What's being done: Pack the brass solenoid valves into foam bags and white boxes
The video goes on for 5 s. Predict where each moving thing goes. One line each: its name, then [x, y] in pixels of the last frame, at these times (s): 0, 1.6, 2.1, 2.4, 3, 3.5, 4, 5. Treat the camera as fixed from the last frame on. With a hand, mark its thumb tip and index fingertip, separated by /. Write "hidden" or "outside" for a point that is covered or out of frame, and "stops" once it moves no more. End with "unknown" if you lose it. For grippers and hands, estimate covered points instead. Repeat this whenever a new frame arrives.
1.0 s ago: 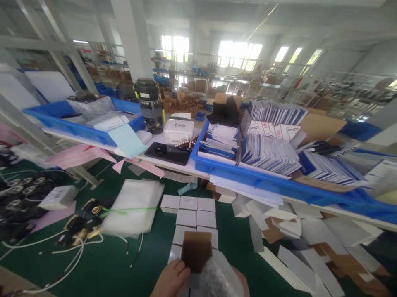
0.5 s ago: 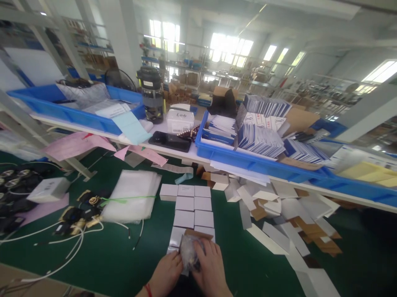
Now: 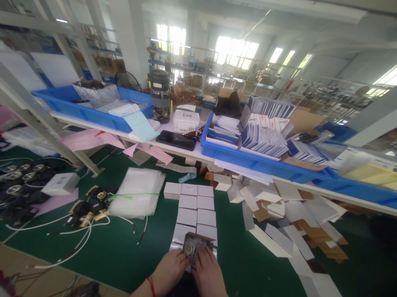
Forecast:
white cardboard box: [198, 252] [195, 253] [195, 253] [195, 253] [196, 253] [191, 252] [160, 218] [172, 201]
left hand: [184, 264]/[187, 269] [191, 266]/[200, 239] [195, 259]/[199, 243] [193, 260]/[198, 244] [183, 254]/[199, 239] [182, 259]/[193, 236] [113, 276]/[120, 269] [92, 215]/[97, 207]
right hand: [199, 262]/[192, 256] [197, 263]/[194, 243] unknown

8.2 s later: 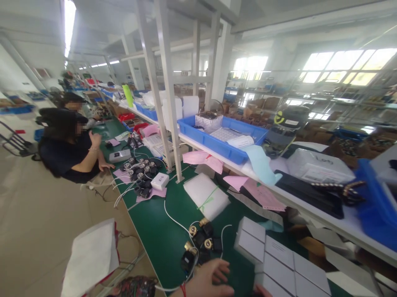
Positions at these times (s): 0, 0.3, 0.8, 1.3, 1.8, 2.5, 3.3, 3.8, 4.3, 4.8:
left hand: [229, 293]/[227, 266] outside/[262, 291] outside outside outside outside outside outside outside outside

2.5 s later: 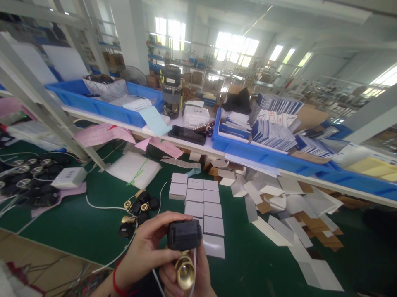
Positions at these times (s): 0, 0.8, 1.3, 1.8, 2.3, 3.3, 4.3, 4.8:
brass valve with black actuator and white cable: [185, 246] [172, 232] [185, 230] [187, 249] [194, 239] [195, 245] [185, 232] [171, 228]
left hand: [180, 253]/[183, 220] [174, 229]/[173, 206] [176, 220]/[180, 201] [186, 257]/[197, 230] [178, 259]/[188, 223] [188, 254]/[190, 223] [177, 208]/[184, 210] [170, 202]/[176, 208]
right hand: [196, 231]/[173, 280] [188, 236]/[164, 240] [187, 244]/[170, 237] [181, 231]/[178, 225] [191, 229]/[196, 215] [185, 235]/[184, 223] [176, 240]/[177, 241] [175, 251]/[176, 240]

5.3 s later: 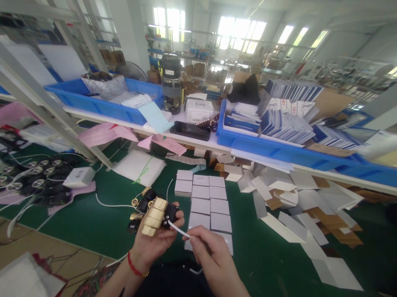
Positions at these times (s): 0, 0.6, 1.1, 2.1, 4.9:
brass valve with black actuator and white cable: [161, 216] [173, 224] [169, 215] [174, 208] [224, 241]
left hand: [161, 206]/[174, 204] [173, 209]/[172, 207] [167, 201]/[168, 201] [175, 205]/[167, 201] [211, 225]/[210, 234]
right hand: [191, 234]/[185, 244] [190, 214]/[190, 223] [181, 215]/[182, 225] [182, 212]/[183, 224] [231, 251]/[228, 243]

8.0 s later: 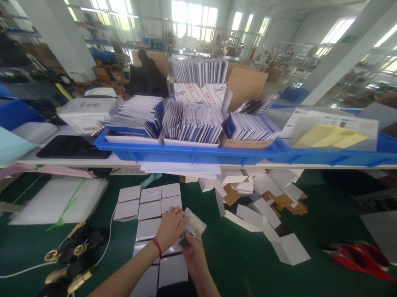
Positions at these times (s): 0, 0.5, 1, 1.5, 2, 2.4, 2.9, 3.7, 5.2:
brass valve with black actuator and white cable: [190, 230] [197, 241] [203, 254] [142, 281] [142, 264] [142, 264] hidden hidden hidden
clear bubble bag: [191, 229] [196, 239] [201, 251] [139, 285] [142, 263] [142, 263] hidden hidden hidden
white cardboard box: hidden hidden [152, 237] [139, 282] [140, 268] [143, 262] [142, 266] [151, 257] [108, 264]

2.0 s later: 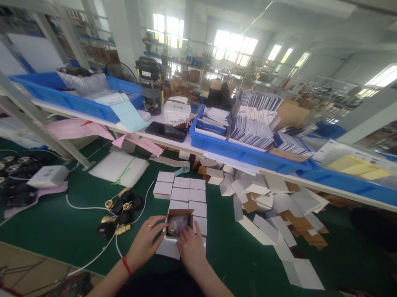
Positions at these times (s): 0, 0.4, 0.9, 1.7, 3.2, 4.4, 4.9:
white cardboard box: [179, 226] [180, 224] [179, 226] [182, 225] [156, 216] [157, 209] [157, 209]
left hand: [163, 231]/[168, 227] [165, 239]/[171, 227] [168, 235]/[175, 239] [179, 234]/[183, 215] [143, 222]/[155, 208] [140, 231]/[156, 223] [133, 191]/[139, 186]
right hand: [182, 242]/[177, 232] [196, 220]/[195, 212] [185, 239]/[180, 223] [181, 237]/[183, 213] [157, 224]/[160, 207] [164, 190]/[164, 179] [149, 173]/[146, 172]

